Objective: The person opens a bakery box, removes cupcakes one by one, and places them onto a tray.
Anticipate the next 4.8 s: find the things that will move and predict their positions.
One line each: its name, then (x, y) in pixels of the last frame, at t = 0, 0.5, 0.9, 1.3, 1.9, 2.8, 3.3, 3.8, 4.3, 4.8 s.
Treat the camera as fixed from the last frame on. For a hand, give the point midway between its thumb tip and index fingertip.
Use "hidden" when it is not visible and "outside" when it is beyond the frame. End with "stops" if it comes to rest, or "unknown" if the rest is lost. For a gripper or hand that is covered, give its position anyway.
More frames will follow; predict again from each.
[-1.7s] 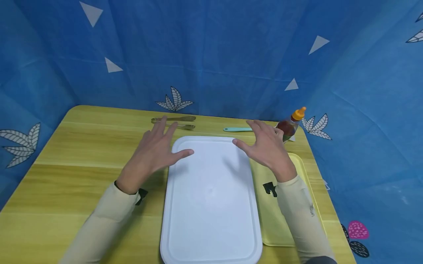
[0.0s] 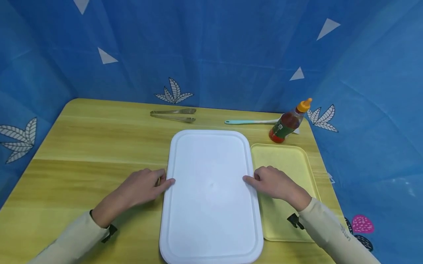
white rectangular box lid: (211, 188) (211, 188) (210, 188) (207, 187) (182, 176) (140, 165) (122, 164) (107, 167) (89, 170) (85, 169)
left hand: (170, 184) (171, 184) (170, 185) (162, 181) (139, 167) (102, 158) (80, 159) (64, 162) (54, 160) (50, 161)
right hand: (253, 182) (255, 179) (255, 179) (252, 173) (231, 161) (191, 144) (171, 142) (163, 151) (146, 159) (140, 158)

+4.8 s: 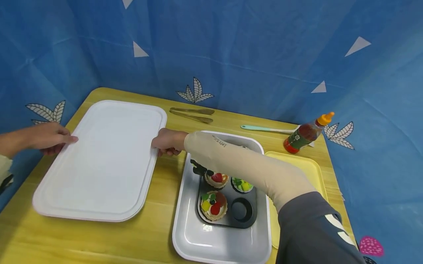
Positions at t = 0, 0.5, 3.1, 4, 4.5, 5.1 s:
white rectangular box lid: (108, 155) (106, 159) (101, 166) (106, 166) stops
left hand: (76, 144) (75, 148) (79, 144) (146, 144) (186, 172) (194, 176)
right hand: (161, 151) (158, 154) (146, 156) (178, 146) (215, 171) (216, 195)

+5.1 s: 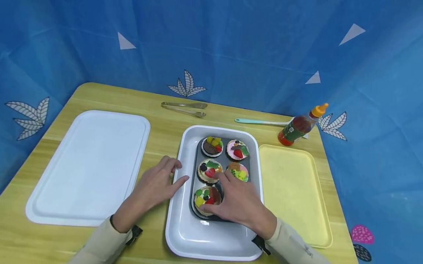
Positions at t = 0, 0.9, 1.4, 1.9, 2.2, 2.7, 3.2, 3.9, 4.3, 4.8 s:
cream cupcake with mixed fruit: (207, 199) (207, 199) (207, 199) (205, 199) (206, 198) (211, 194) (232, 171) (278, 148) stops
right hand: (208, 191) (203, 198) (205, 200) (206, 198) (207, 197) (211, 192) (233, 169) (278, 146) stops

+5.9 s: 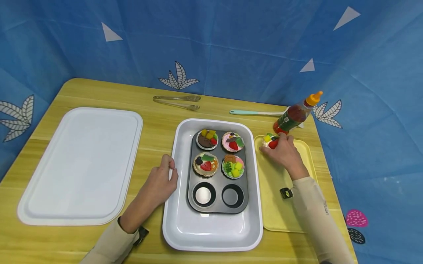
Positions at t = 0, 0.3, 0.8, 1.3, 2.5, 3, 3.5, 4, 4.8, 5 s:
cupcake with green and yellow topping: (233, 166) (233, 166) (233, 166) (233, 166) (233, 166) (233, 166) (231, 164) (231, 163) (238, 156) (240, 154)
right hand: (271, 141) (274, 140) (267, 136) (243, 145) (233, 161) (231, 163) (232, 163) (232, 162) (238, 157) (241, 155)

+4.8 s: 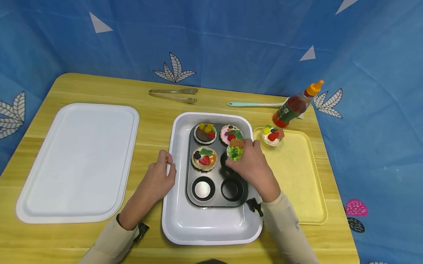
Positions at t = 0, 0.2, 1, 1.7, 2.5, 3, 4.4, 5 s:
cupcake with green and yellow topping: (237, 150) (239, 149) (256, 145) (280, 142) (304, 140) (306, 139) (304, 136) (303, 135)
right hand: (237, 151) (239, 149) (257, 145) (279, 144) (302, 141) (304, 140) (304, 136) (303, 135)

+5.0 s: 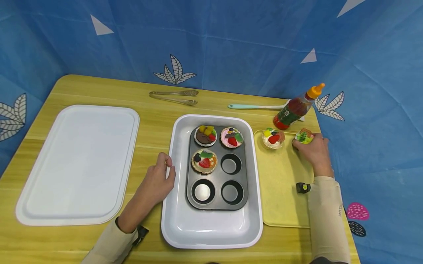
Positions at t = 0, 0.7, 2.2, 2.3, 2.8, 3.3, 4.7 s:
right hand: (304, 138) (307, 136) (243, 135) (236, 139) (214, 152) (206, 158) (205, 159)

